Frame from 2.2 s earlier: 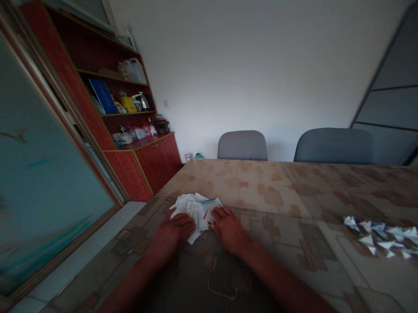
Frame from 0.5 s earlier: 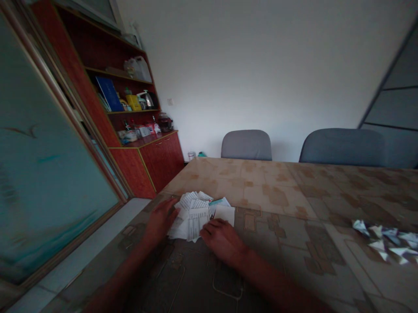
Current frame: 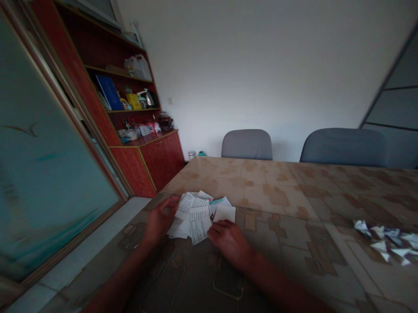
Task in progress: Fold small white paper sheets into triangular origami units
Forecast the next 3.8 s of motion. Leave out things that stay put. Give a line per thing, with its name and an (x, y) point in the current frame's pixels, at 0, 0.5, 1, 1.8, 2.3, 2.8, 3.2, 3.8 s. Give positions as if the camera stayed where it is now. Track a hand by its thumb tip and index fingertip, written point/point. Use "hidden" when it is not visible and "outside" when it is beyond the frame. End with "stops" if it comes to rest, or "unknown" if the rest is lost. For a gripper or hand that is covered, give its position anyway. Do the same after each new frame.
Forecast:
printed white paper square: hidden (213, 208) (236, 235) (255, 258) (235, 227) (209, 201) (232, 223) (281, 300)
printed white paper square: hidden hidden hidden hidden (258, 244) (219, 212) (209, 216) (209, 216)
left hand: (177, 206)/(178, 199) (176, 203)/(175, 200) (213, 227)/(216, 213) (243, 251)/(241, 253) (225, 225)/(218, 230) (202, 206)/(197, 205) (218, 229)/(220, 232) (268, 310)/outside
right hand: (211, 236)/(210, 240) (217, 212)/(217, 216) (249, 233)/(246, 234) (269, 263)/(269, 273) (264, 245)/(267, 258) (217, 217)/(213, 220) (250, 235)/(243, 213) outside

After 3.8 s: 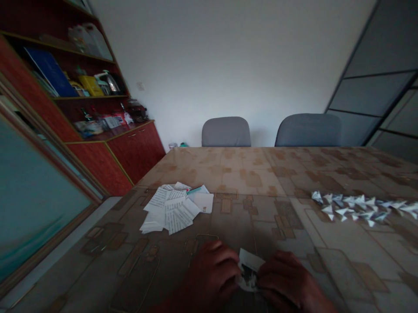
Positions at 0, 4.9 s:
printed white paper square: (250, 268) (258, 280)
left hand: (239, 278)/(242, 281) outside

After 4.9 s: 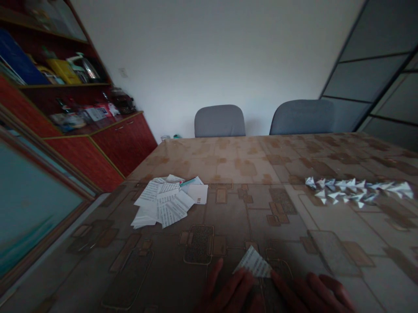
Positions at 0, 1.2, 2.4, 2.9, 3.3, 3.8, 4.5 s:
printed white paper square: (253, 264) (257, 262) (249, 257) (255, 261) (259, 259) (254, 247) (258, 256)
left hand: (257, 305)/(257, 296) (250, 265)/(246, 273) (231, 251)/(238, 257) (232, 255)/(240, 259) (241, 254)/(247, 248) (245, 244)/(246, 251) (251, 265)/(248, 264)

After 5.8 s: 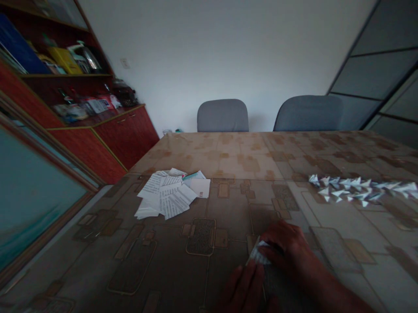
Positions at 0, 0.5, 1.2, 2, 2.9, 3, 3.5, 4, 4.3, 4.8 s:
left hand: (272, 303)/(273, 286) (265, 298)/(280, 290) (265, 295)/(267, 272) (266, 289)/(269, 278) (261, 273)/(253, 267) (259, 261)/(251, 262) (247, 246)/(251, 252) (236, 238)/(243, 242) (247, 237)/(251, 234) (247, 238)/(248, 248)
right hand: (261, 245)/(263, 252) (265, 246)/(263, 243) (271, 255)/(271, 245) (292, 275)/(280, 273) (295, 266)/(286, 265) (286, 259)/(278, 262) (268, 245)/(267, 255) (270, 239)/(274, 255) (272, 238)/(275, 253) (271, 234)/(276, 252)

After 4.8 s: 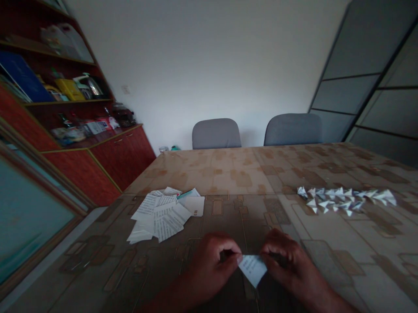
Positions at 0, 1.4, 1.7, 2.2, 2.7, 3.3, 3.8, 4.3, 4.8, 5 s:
printed white paper square: (253, 269) (243, 269) (244, 272) (254, 243) (252, 244) (252, 257) stops
left hand: (240, 257)/(241, 268) (232, 253)/(231, 259) (233, 258)/(232, 265) (244, 260)/(241, 235) (249, 261)/(253, 255) (249, 262)/(241, 272) (242, 265)/(241, 273) (240, 268)/(240, 270) (241, 261)/(237, 262) (242, 259)/(236, 258)
right hand: (262, 251)/(269, 270) (255, 274)/(249, 269) (257, 268)/(253, 273) (267, 253)/(264, 259) (267, 259)/(262, 252) (270, 257)/(253, 255) (258, 264)/(249, 261) (263, 272)/(264, 276) (263, 257)/(267, 265) (265, 256)/(266, 262)

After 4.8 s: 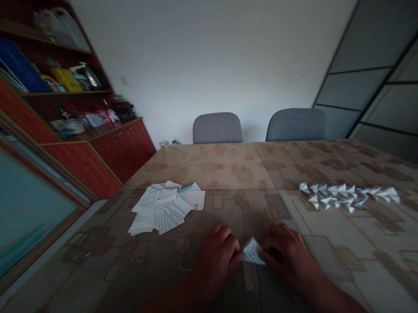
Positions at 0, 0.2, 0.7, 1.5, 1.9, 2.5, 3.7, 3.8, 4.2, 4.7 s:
left hand: (240, 254)/(237, 255) (241, 252)/(235, 251) (259, 296)/(259, 276) (257, 293)/(263, 278) (257, 291)/(264, 277) (257, 292)/(263, 279) (250, 274)/(245, 264) (248, 261)/(245, 260) (242, 250)/(242, 257) (237, 253)/(245, 257)
right hand: (263, 250)/(266, 258) (265, 249)/(266, 255) (265, 250)/(267, 257) (265, 250)/(267, 257) (264, 248)/(267, 258) (276, 259)/(271, 263) unknown

